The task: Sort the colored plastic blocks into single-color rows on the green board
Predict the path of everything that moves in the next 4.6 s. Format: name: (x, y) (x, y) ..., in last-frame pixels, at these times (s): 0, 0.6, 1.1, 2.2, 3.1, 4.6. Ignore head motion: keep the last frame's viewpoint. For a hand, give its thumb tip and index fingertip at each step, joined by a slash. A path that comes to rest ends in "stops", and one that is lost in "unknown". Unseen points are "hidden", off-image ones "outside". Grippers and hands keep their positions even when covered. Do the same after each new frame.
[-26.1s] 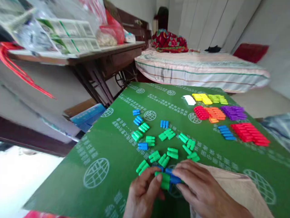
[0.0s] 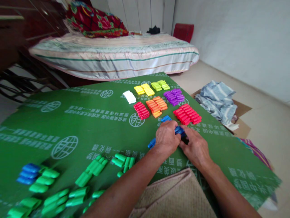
short blue three-prong block: (152, 144) (152, 144) (152, 144) (160, 131) (172, 122) (169, 124)
left hand: (177, 134)/(177, 130) (176, 134)/(178, 125) (178, 136)/(177, 128) (161, 137)/(158, 130) (175, 123)/(171, 121) (132, 134)/(132, 131)

